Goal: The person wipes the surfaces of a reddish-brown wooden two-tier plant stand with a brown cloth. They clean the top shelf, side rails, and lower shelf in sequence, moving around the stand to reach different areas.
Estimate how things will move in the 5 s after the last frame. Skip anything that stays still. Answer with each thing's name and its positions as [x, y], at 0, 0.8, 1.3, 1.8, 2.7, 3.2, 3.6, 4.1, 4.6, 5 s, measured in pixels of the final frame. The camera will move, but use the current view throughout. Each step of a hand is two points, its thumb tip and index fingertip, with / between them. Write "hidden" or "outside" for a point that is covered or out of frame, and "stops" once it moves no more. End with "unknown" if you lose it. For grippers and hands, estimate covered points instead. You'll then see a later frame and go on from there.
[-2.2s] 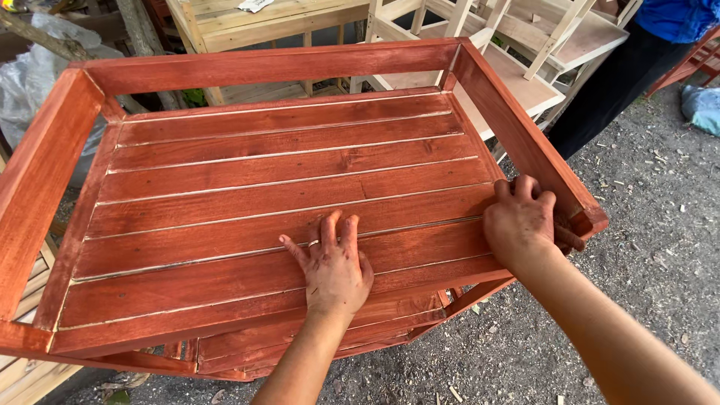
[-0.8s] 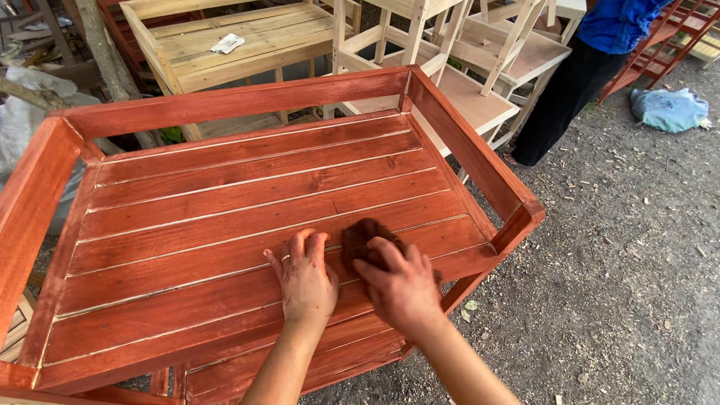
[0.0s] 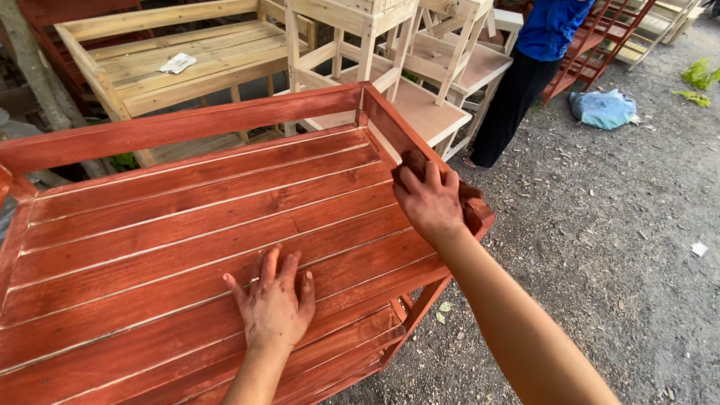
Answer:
brown cloth: [425, 180] [434, 191] [387, 220] [391, 216] [158, 281] [106, 290] [167, 270] [361, 206] [388, 195] [239, 238]
left hand: [306, 277]/[295, 249] [299, 285]/[286, 255] [299, 282]/[285, 250] [304, 277]/[291, 244] [85, 327]/[75, 302] [62, 329]/[63, 304] [131, 298]/[124, 274] [199, 267]/[179, 248] [207, 263]/[188, 245] [148, 276]/[132, 254]
right hand: [411, 197]/[395, 180] [423, 214]/[412, 202] [390, 236]/[389, 208] [379, 242]/[379, 210] [137, 327]/[125, 298] [96, 344]/[78, 310] [154, 321]/[143, 300] [355, 225]/[341, 205] [378, 210]/[377, 189] [222, 275]/[217, 246]

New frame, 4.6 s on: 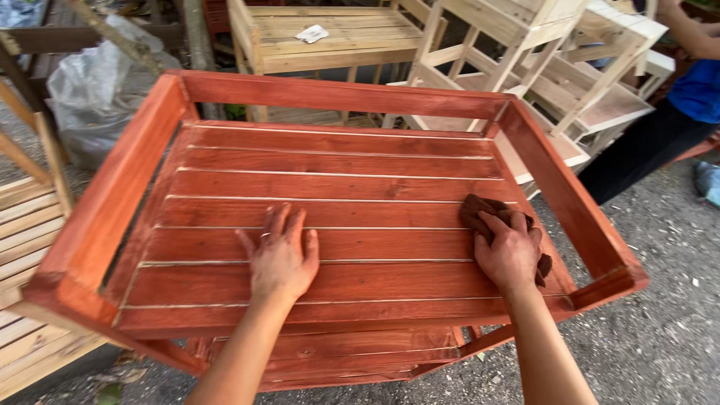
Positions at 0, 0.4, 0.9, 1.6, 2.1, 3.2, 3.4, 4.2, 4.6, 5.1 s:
brown cloth: [495, 225] [343, 221] [197, 216] [481, 223] [494, 222] [303, 169] [421, 175] [408, 191] [337, 188] [456, 188]
left hand: [310, 235]/[296, 213] [265, 233]/[257, 208] [191, 246]/[187, 224] [323, 226]/[317, 207] [323, 228]/[316, 206] [258, 203]/[240, 175] [282, 196]/[271, 170] [280, 195]/[277, 178] [285, 194]/[281, 175] [279, 193]/[278, 174]
right hand: [479, 237]/[484, 215] [319, 251]/[322, 223] [181, 246]/[181, 221] [471, 239]/[470, 216] [469, 227]/[478, 206] [300, 194]/[287, 180] [410, 185]/[404, 169] [382, 207]/[384, 183] [314, 214]/[313, 189] [442, 201]/[441, 181]

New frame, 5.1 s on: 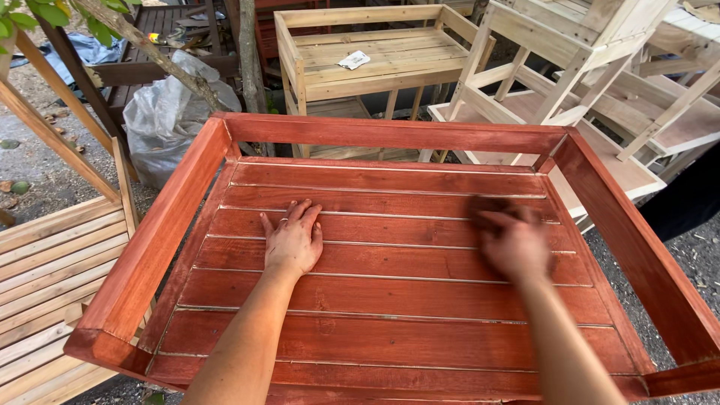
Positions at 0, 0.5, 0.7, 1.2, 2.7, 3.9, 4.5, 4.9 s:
brown cloth: [504, 223] [557, 228] [532, 229] [360, 217] [385, 240] [381, 236] [424, 240] [432, 237]
right hand: [488, 236]/[487, 215] [535, 233]/[548, 212] [507, 232]/[517, 215] [337, 235]/[334, 210] [364, 262]/[365, 231] [357, 254]/[366, 224] [415, 255]/[408, 225] [412, 249]/[413, 221]

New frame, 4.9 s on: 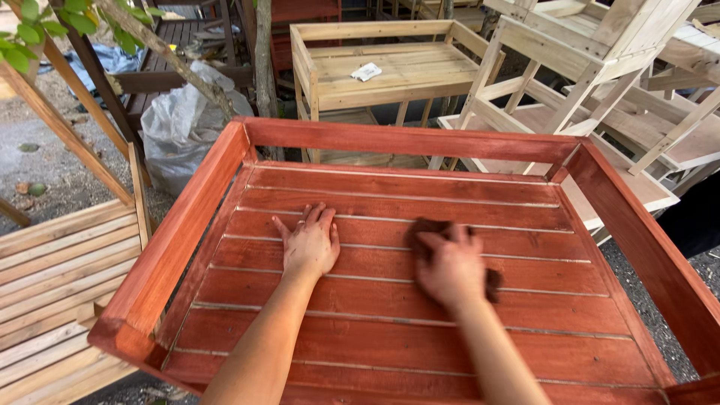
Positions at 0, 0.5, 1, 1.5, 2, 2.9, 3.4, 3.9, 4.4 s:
brown cloth: [443, 247] [397, 244] [486, 237] [364, 247] [479, 259] [415, 243] [491, 250] [396, 241] [396, 239]
right hand: [422, 259]/[424, 231] [388, 274]/[379, 242] [505, 220]/[494, 205] [341, 269]/[336, 243] [468, 271]/[464, 243] [418, 267]/[404, 241] [489, 270]/[479, 243] [381, 262]/[371, 232] [390, 258]/[379, 231]

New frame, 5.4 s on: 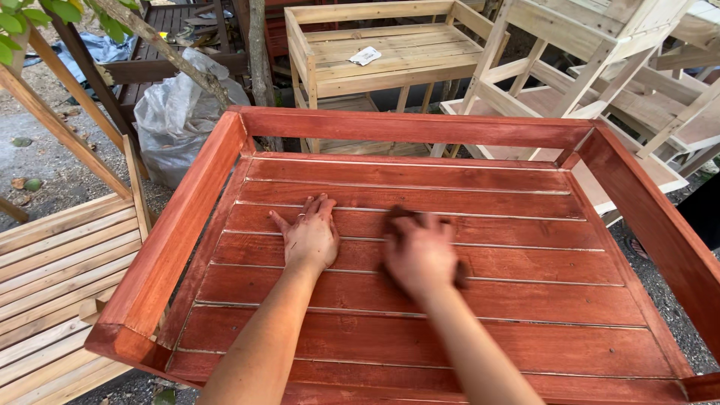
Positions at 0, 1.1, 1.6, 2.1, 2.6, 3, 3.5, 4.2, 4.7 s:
brown cloth: [414, 236] [371, 228] [456, 251] [405, 266] [477, 269] [415, 264] [265, 251] [379, 288] [262, 255]
left hand: [326, 218]/[330, 201] [322, 225]/[328, 200] [320, 225]/[327, 201] [321, 224]/[326, 200] [306, 237]/[310, 217] [264, 284]/[260, 255] [215, 288]/[221, 249] [240, 282]/[246, 253] [215, 282]/[227, 249]
right hand: [392, 242]/[399, 226] [356, 239]/[350, 218] [441, 257]/[438, 231] [403, 293]/[385, 260] [465, 286]/[471, 255] [386, 276]/[398, 245] [243, 282]/[240, 269] [366, 312]/[361, 284] [227, 295]/[228, 283]

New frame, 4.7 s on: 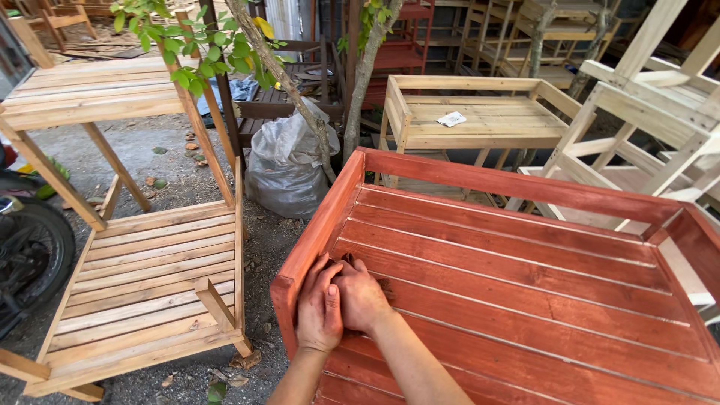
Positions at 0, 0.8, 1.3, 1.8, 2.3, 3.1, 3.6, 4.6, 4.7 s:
brown cloth: [358, 275] [509, 324] [416, 287] [331, 244] [357, 283] [352, 283] [334, 251] [492, 281] [479, 278]
left hand: [332, 285]/[337, 262] [338, 278]/[330, 260] [344, 280]/[332, 255] [334, 281]/[319, 253] [332, 274]/[326, 257] [335, 277]/[327, 257] [326, 277]/[317, 255] [338, 279]/[328, 259] [338, 279]/[328, 259]
right hand: [326, 302]/[326, 292] [522, 362]/[503, 311] [416, 312]/[403, 283] [317, 262]/[312, 255] [364, 312]/[349, 294] [353, 306]/[339, 283] [324, 276]/[316, 258] [495, 302]/[481, 273] [481, 297]/[469, 268]

